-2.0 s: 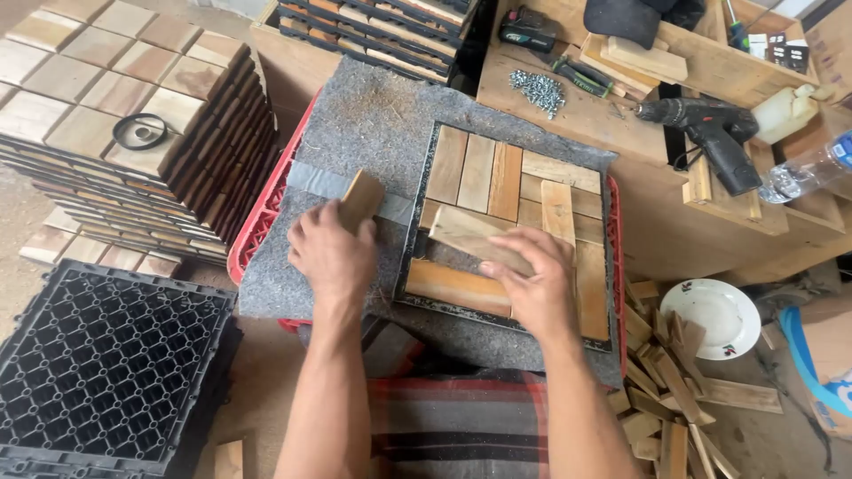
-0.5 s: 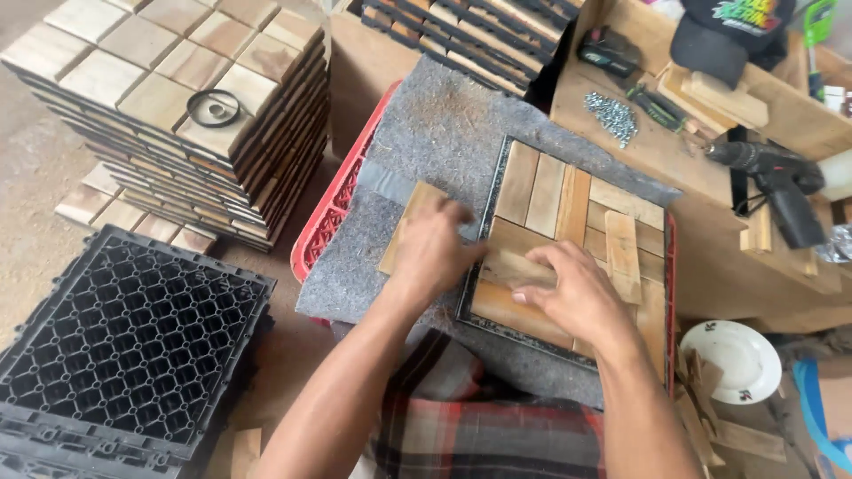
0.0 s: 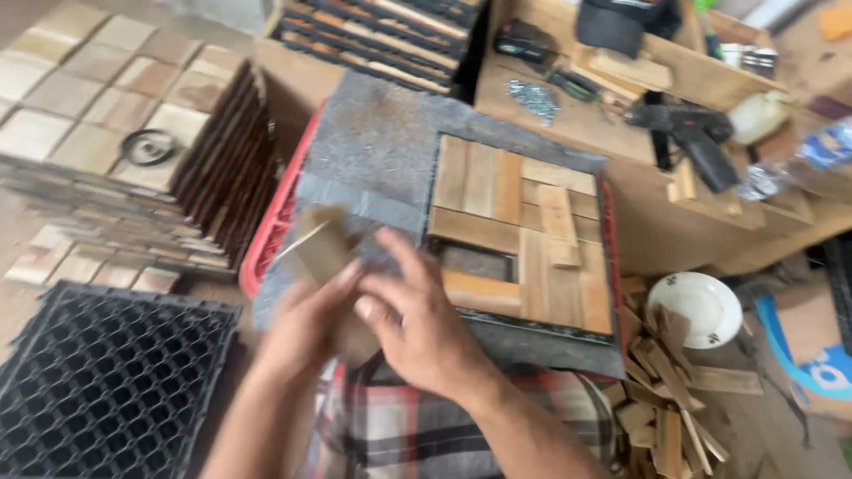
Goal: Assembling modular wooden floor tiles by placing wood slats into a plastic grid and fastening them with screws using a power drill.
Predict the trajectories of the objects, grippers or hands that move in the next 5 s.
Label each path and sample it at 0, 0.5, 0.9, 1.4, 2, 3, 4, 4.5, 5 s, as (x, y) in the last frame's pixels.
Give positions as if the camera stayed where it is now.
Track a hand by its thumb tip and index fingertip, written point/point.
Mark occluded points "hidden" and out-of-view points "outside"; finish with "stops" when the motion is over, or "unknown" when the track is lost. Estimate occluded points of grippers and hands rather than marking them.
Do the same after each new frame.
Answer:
light yellow wooden slat with knot: (558, 225) (571, 225) (520, 271) (496, 236) (487, 259) stops
left hand: (356, 277)/(359, 252) (324, 414)/(311, 372) (506, 235)/(472, 211) (508, 258)/(500, 214) (442, 246)/(443, 232) (457, 273)/(468, 226) (484, 351)/(478, 279) (473, 324)/(472, 264) (458, 313)/(438, 276)
right hand: (376, 294)/(364, 278) (557, 251)/(569, 229) (551, 268)/(527, 254) (520, 272)/(517, 255) (530, 288)/(523, 254) (532, 287)/(503, 259) (503, 331)/(508, 289) (499, 321)/(508, 310) (500, 316)/(499, 285)

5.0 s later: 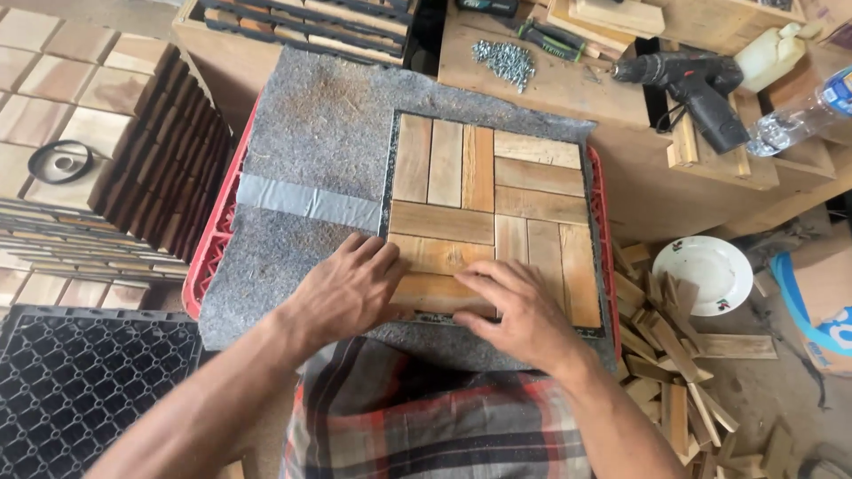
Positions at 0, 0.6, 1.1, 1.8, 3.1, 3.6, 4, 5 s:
left hand: (414, 316)/(392, 275) (413, 324)/(401, 294) (407, 313)/(404, 265) (413, 317)/(381, 232) (405, 296)/(394, 281) (403, 297)/(392, 284) (400, 302)/(399, 279) (405, 300)/(397, 294)
right hand: (460, 316)/(457, 281) (471, 322)/(464, 311) (464, 320)/(486, 279) (486, 314)/(501, 277) (486, 311)/(481, 294) (486, 317)/(481, 296) (486, 320)/(483, 304) (452, 156)/(472, 120)

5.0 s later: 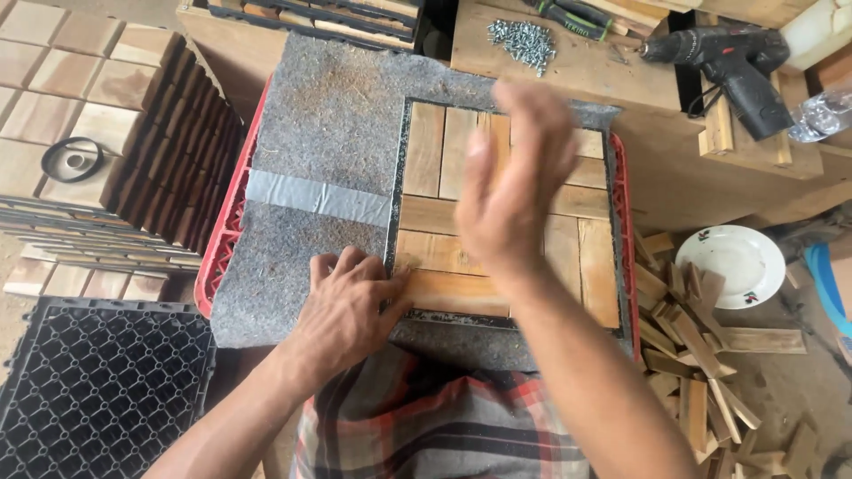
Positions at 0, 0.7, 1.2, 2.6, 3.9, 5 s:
left hand: (414, 298)/(406, 290) (413, 302)/(398, 304) (469, 227)/(421, 158) (512, 155)/(466, 109) (496, 316)/(496, 229) (196, 462)/(193, 467)
right hand: (463, 151)/(485, 111) (469, 161)/(500, 97) (568, 207)/(598, 171) (558, 157)/(597, 140) (523, 211)/(541, 177) outside/(219, 451)

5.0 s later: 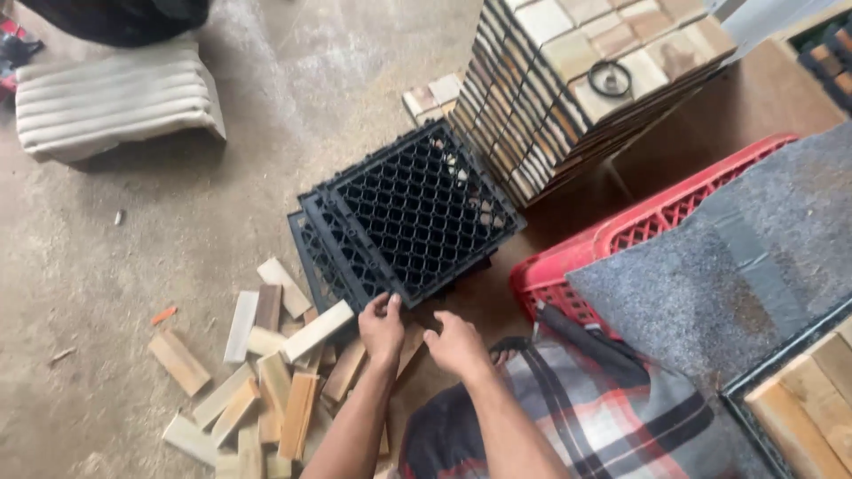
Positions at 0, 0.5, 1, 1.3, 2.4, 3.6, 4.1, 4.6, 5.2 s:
black plastic grid base: (423, 210) (420, 208) (442, 211) (436, 168) outside outside outside (840, 419) outside
left hand: (398, 295)/(387, 294) (402, 285)/(390, 280) (409, 288)/(405, 270) (437, 299)/(427, 275) (783, 374)/(778, 355) outside outside outside outside
right hand: (425, 324)/(432, 307) (439, 321)/(446, 307) (433, 298)/(452, 295) (442, 287)/(451, 266) outside outside outside outside outside

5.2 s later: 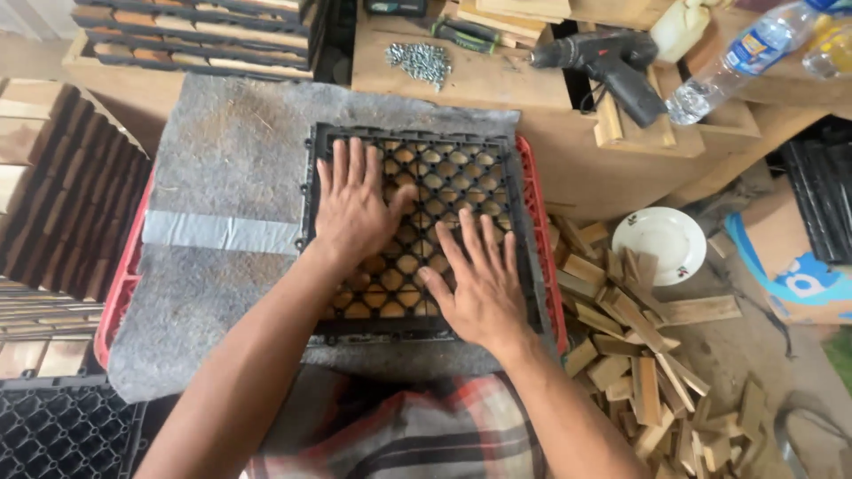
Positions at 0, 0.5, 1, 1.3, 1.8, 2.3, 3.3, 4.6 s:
large handful of silver screws: (419, 63) (419, 63) (417, 54) (418, 51) (427, 30) (430, 31) (212, 262) (221, 265)
left hand: (415, 197)/(380, 155) (428, 202)/(412, 173) (408, 80)/(399, 48) (410, 64)/(414, 56) (425, 38)/(428, 26) (425, 27)/(430, 43) (188, 266)/(213, 251) (241, 291)/(209, 271)
right hand: (421, 275)/(439, 226) (474, 207)/(474, 172) (407, 73)/(429, 47) (413, 63)/(420, 44) (429, 39)/(432, 23) (426, 34)/(433, 24) (203, 258)/(196, 252) (404, 40)/(429, 34)

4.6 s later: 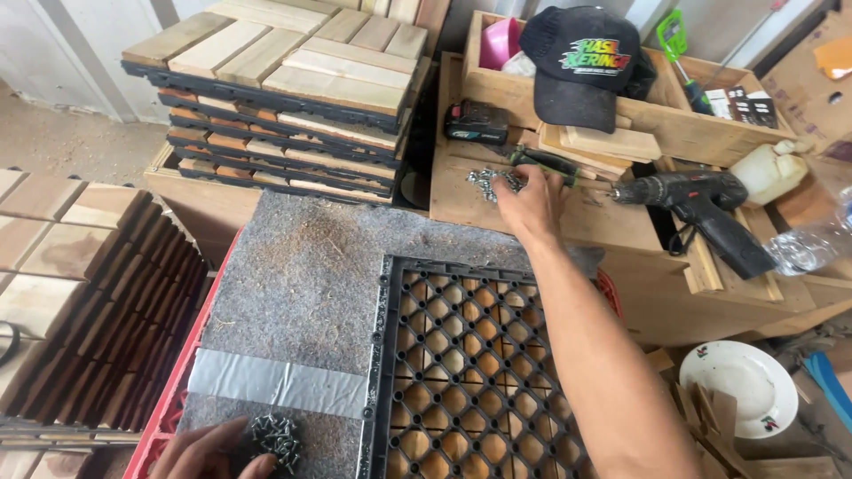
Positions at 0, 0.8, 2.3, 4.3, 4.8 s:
left hand: (280, 453)/(248, 421) (501, 224)/(476, 154) outside/(219, 420) outside/(249, 458) unknown
right hand: (492, 176)/(514, 169) (484, 181)/(496, 171) (216, 407)/(267, 423) unknown

